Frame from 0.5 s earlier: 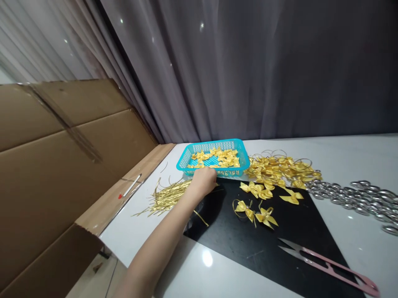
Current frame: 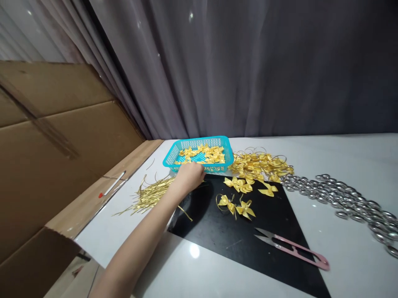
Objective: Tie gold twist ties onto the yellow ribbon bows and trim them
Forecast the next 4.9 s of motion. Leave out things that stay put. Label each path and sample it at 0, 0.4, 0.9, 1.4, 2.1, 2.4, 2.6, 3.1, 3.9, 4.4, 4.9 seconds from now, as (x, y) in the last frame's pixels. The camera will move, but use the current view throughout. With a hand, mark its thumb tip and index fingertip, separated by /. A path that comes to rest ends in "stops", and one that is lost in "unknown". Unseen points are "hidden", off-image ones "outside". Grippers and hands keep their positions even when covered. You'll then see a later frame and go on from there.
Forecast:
yellow ribbon bow with gold loop: (228, 204) (228, 204) (225, 198) (235, 188) hidden hidden hidden hidden hidden hidden hidden
yellow ribbon bow with gold loop: (245, 209) (245, 209) (243, 211) (245, 191) hidden hidden hidden hidden hidden hidden hidden
yellow ribbon bow: hidden hidden hidden hidden (245, 187) (245, 187) (245, 187) (243, 190) (241, 194) (240, 201) (237, 196)
left hand: (202, 173)/(200, 176) (211, 176)/(212, 179) (220, 190)/(218, 192) (239, 176)/(239, 175) (218, 152)/(215, 151) (218, 153)/(216, 153) (216, 167)/(216, 170) (199, 174)/(196, 173) (224, 189)/(225, 190) (241, 209)/(245, 205) (240, 178)/(237, 183)

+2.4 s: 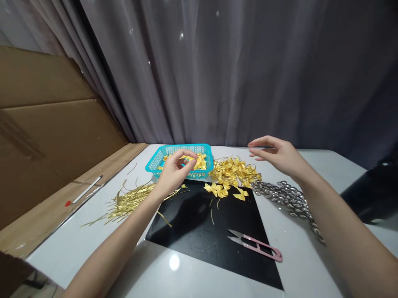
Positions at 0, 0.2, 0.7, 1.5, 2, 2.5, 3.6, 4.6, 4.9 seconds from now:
yellow ribbon bow: hidden hidden hidden hidden hidden (224, 184) (220, 191) (223, 211) (226, 225)
yellow ribbon bow: (220, 191) (220, 191) (218, 194) (217, 198) (216, 204) (213, 201) stops
left hand: (198, 160)/(197, 160) (196, 173)/(196, 176) (180, 180)/(179, 179) (203, 194)/(204, 195) (216, 213)/(221, 209) (217, 184)/(215, 189) (220, 191)/(216, 186) (223, 218)/(214, 211) (221, 232)/(211, 223)
right hand: (248, 149)/(251, 147) (250, 166)/(253, 167) (216, 200)/(210, 196) (224, 198)/(216, 194) (224, 202)/(218, 194) (218, 175)/(218, 179) (222, 194)/(228, 194) (226, 209)/(232, 207) (229, 223)/(237, 222)

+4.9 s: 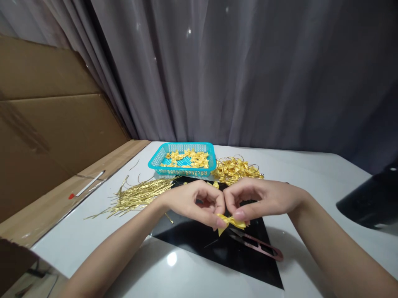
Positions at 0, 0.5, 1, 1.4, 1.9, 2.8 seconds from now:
yellow ribbon bow: (231, 223) (229, 225) (230, 229) (226, 227) (219, 195) (216, 179)
left hand: (226, 230)/(215, 220) (223, 235)/(211, 223) (222, 238)/(212, 228) (222, 238)/(210, 227) (221, 204)/(214, 187) (223, 193)/(214, 172)
right hand: (234, 221)/(242, 220) (236, 224)/(243, 225) (238, 226)/(242, 224) (232, 227)/(237, 226) (227, 199)/(231, 200) (222, 182)/(226, 186)

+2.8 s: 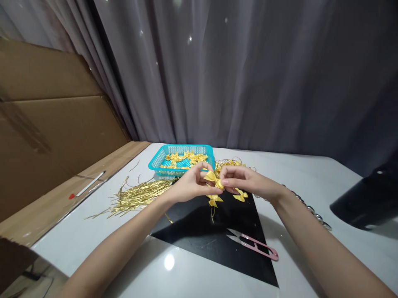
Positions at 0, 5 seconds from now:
right hand: (220, 182)/(225, 186) (180, 187)/(177, 176)

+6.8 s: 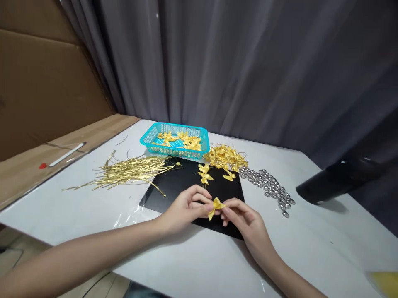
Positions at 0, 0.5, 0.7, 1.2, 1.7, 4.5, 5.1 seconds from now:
yellow ribbon bow: (216, 207) (213, 210) (214, 208) (216, 217) (209, 217) (206, 215) (206, 215)
spool of yellow thread: (387, 283) (387, 283) (387, 283) (387, 283) (387, 283) outside (207, 183)
left hand: (216, 206)/(211, 199) (216, 220)/(209, 205) (215, 218)/(208, 199) (218, 220)/(215, 216) (214, 209)/(208, 214) (168, 162)/(166, 166) (202, 197)/(203, 197)
right hand: (223, 208)/(221, 211) (223, 210)/(221, 218) (224, 208)/(223, 215) (219, 215)/(217, 224) (219, 215)/(219, 225) (373, 219)/(369, 223) (203, 167)/(194, 164)

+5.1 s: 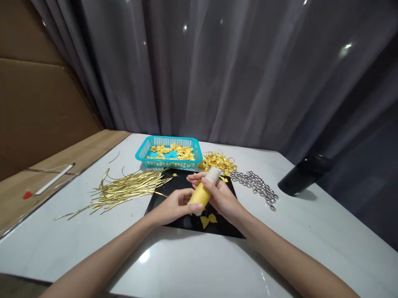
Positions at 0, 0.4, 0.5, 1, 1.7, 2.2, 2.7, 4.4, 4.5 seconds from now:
spool of yellow thread: (204, 190) (196, 178) (195, 178) (195, 177) (200, 183) (216, 214) (203, 185) (198, 181) (193, 174)
left hand: (204, 205)/(204, 204) (197, 190)/(193, 191) (198, 191)/(192, 191) (189, 179)/(198, 190) (194, 183)/(199, 194) (203, 207)/(206, 218) (191, 183)/(200, 196) (189, 179)/(192, 189) (184, 173)/(192, 183)
right hand: (202, 177)/(193, 176) (200, 188)/(206, 202) (204, 183)/(216, 200) (226, 167)/(221, 186) (234, 192)/(246, 216) (217, 177)/(208, 183) (219, 205)/(215, 215) unknown

